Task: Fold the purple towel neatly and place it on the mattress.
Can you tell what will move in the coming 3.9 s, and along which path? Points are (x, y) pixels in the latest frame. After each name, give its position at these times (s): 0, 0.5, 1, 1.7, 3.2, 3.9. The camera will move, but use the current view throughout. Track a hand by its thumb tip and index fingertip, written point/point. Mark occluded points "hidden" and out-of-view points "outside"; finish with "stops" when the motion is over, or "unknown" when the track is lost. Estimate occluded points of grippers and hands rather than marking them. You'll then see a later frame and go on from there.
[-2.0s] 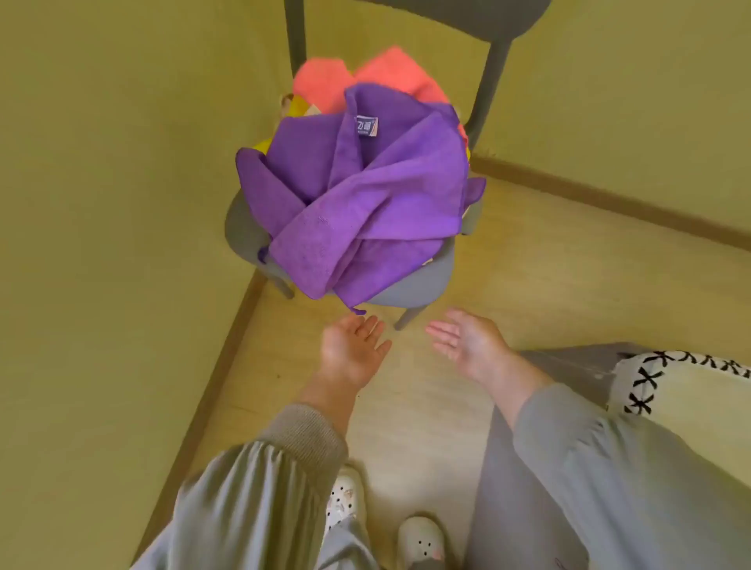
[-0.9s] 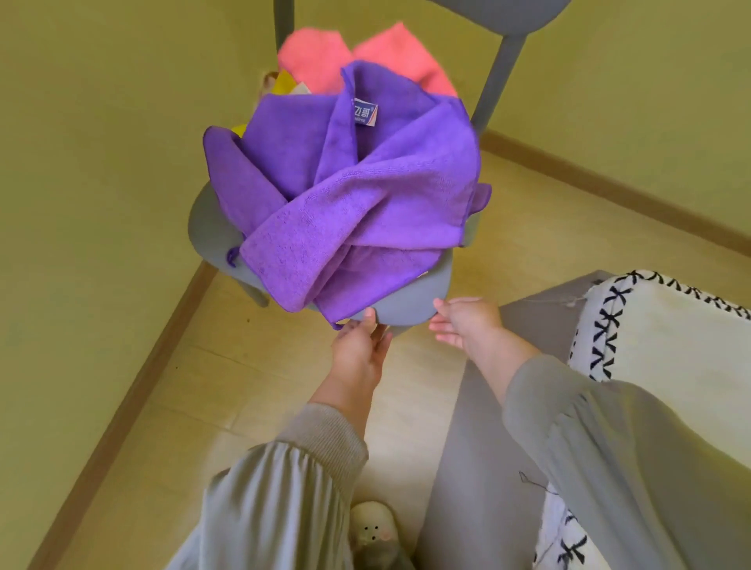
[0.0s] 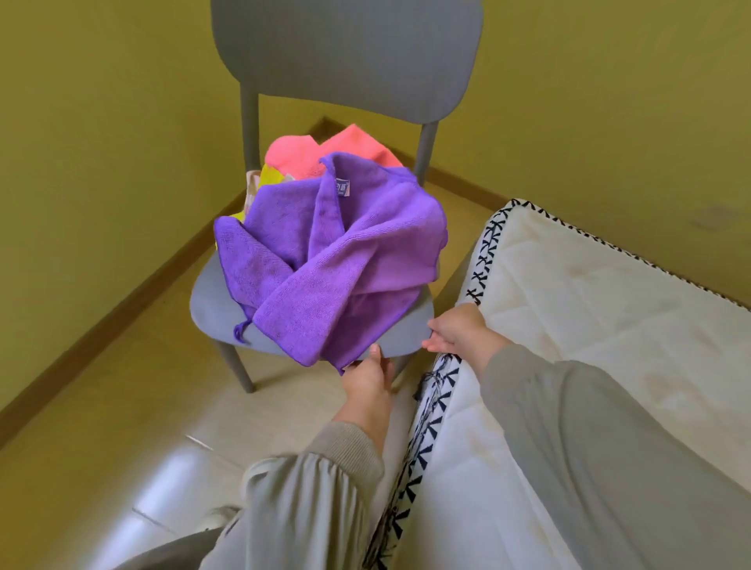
purple towel: (350, 273) (350, 273) (380, 282) (365, 288) outside (704, 504)
left hand: (377, 345)/(370, 343) (390, 358)/(397, 364) (374, 258)/(376, 246) (361, 236)/(357, 246) unknown
right hand: (433, 327)/(432, 330) (443, 338)/(434, 340) (457, 270)/(454, 252) (399, 235)/(405, 241) unknown

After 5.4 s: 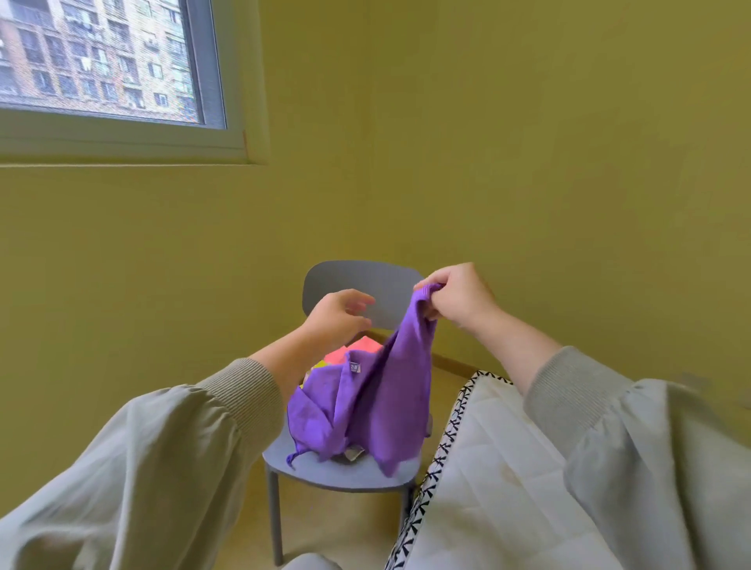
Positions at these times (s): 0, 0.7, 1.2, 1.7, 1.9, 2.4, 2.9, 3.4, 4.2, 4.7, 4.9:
purple towel: (399, 388) (421, 438) (465, 390) (533, 525) (497, 502) (479, 497) (472, 467) (485, 483) stops
left hand: (367, 321)/(375, 302) (410, 349)/(403, 355) (476, 276)/(466, 298) (424, 376)/(420, 371) (410, 386)/(409, 377) (434, 395)/(437, 390) (451, 419)/(442, 408) (444, 444)/(439, 434) (426, 428)/(433, 429) (428, 429)/(435, 430) (423, 425)/(424, 427)
right hand: (430, 301)/(413, 298) (469, 254)/(484, 276) (523, 264)/(525, 282) (596, 357)/(601, 366) (574, 389)/(582, 396) (554, 426)/(539, 422) (528, 442)/(531, 425) (566, 510)/(565, 523) (540, 467)/(535, 469) (536, 454)/(535, 456) (547, 460)/(542, 459)

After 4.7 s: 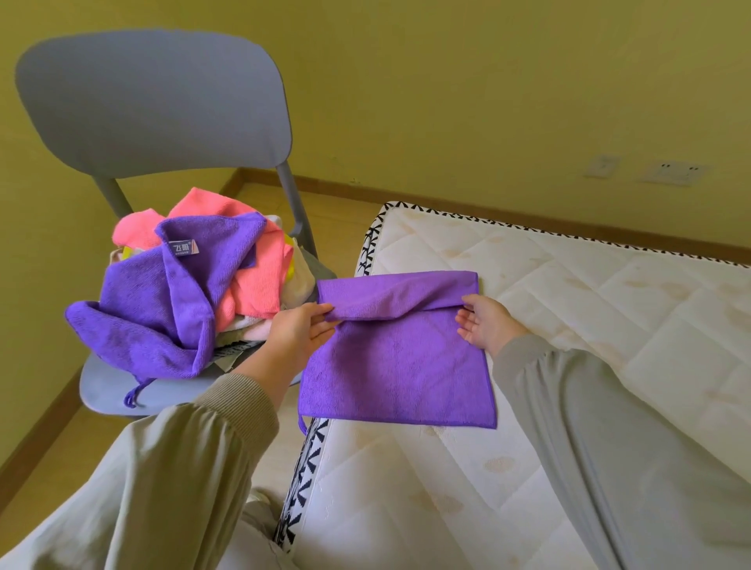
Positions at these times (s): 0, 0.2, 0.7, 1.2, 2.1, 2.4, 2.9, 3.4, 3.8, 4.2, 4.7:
purple towel: (397, 350) (397, 353) (398, 363) (396, 366) (432, 395) (425, 398) (425, 398) (429, 398) (428, 385) (404, 348) (363, 322)
left hand: (321, 310)/(332, 308) (313, 308)/(313, 312) (307, 378)/(301, 364) (297, 400)/(296, 403) (349, 407)/(335, 430) (370, 364)/(373, 330) (392, 377)/(382, 338) (389, 378)/(380, 338) (396, 337)/(397, 300) (392, 272)/(382, 284) (326, 193)/(319, 207)
right hand: (460, 298)/(460, 302) (474, 306)/(468, 307) (493, 383)/(495, 396) (492, 419)/(500, 426) (538, 386)/(547, 374) (443, 360)/(443, 329) (458, 346)/(467, 321) (488, 339)/(503, 337) (449, 297)/(456, 289) (404, 255)/(419, 254) (353, 233)/(393, 252)

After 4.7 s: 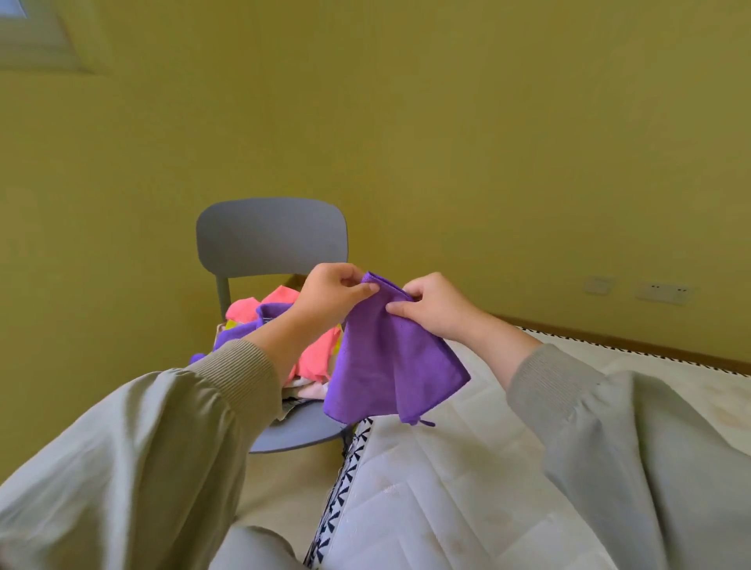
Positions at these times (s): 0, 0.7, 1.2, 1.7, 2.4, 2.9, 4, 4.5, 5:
purple towel: (390, 355) (390, 373) (358, 361) (428, 403) (406, 432) (415, 404) (413, 416) (412, 421) (419, 423)
left hand: (375, 285)/(371, 291) (318, 280)/(338, 266) (302, 271)/(306, 275) (344, 324)/(345, 329) (368, 367)/(376, 361) (378, 381)/(380, 381) (385, 398)/(390, 375) (404, 405)/(399, 382) (396, 407)/(383, 381)
right hand: (387, 306)/(407, 316) (394, 280)/(399, 293) (436, 298)/(439, 302) (461, 317)/(453, 326) (452, 370)/(447, 369) (463, 390)/(463, 384) (439, 395)/(438, 375) (421, 405)/(428, 390) (445, 407)/(466, 389)

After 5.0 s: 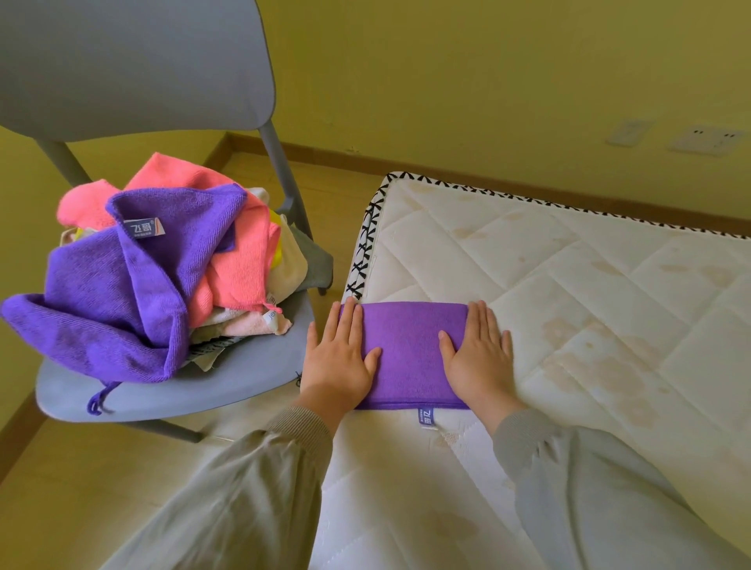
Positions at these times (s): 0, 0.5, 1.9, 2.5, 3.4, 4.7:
purple towel: (411, 355) (410, 344) (401, 390) (401, 388) (407, 378) (405, 357)
left hand: (378, 343)/(357, 300) (388, 331)/(365, 263) (346, 379)/(347, 385) (356, 365)/(351, 361) (361, 355)/(354, 349) (362, 352)/(348, 317)
right hand: (445, 330)/(474, 301) (433, 314)/(440, 310) (468, 363)/(477, 374) (442, 366)/(446, 365) (442, 349)/(443, 349) (441, 338)/(453, 352)

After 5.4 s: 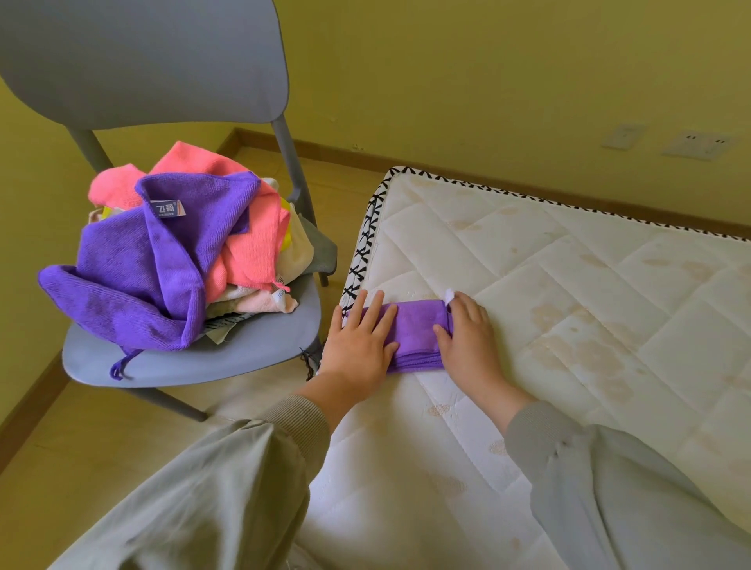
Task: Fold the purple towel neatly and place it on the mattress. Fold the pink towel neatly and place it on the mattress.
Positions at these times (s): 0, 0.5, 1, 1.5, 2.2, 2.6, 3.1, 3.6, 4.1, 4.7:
purple towel: (405, 335) (402, 339) (401, 339) (401, 326) (514, 211) (515, 241) stops
left hand: (397, 336)/(394, 300) (389, 349)/(387, 309) (393, 370)/(392, 316) (363, 339)/(377, 317) (419, 301)/(407, 266) (422, 295)/(423, 262) (420, 293)/(422, 264) (418, 290)/(417, 264) (298, 284)/(294, 266) (135, 231)/(127, 203)
right hand: (437, 324)/(449, 296) (415, 348)/(422, 311) (421, 365)/(417, 306) (433, 346)/(413, 311) (525, 238)/(518, 220) (517, 264)/(512, 262) (483, 244)/(500, 221) (474, 258)/(488, 235) (358, 233)/(371, 215) (189, 232)/(206, 181)

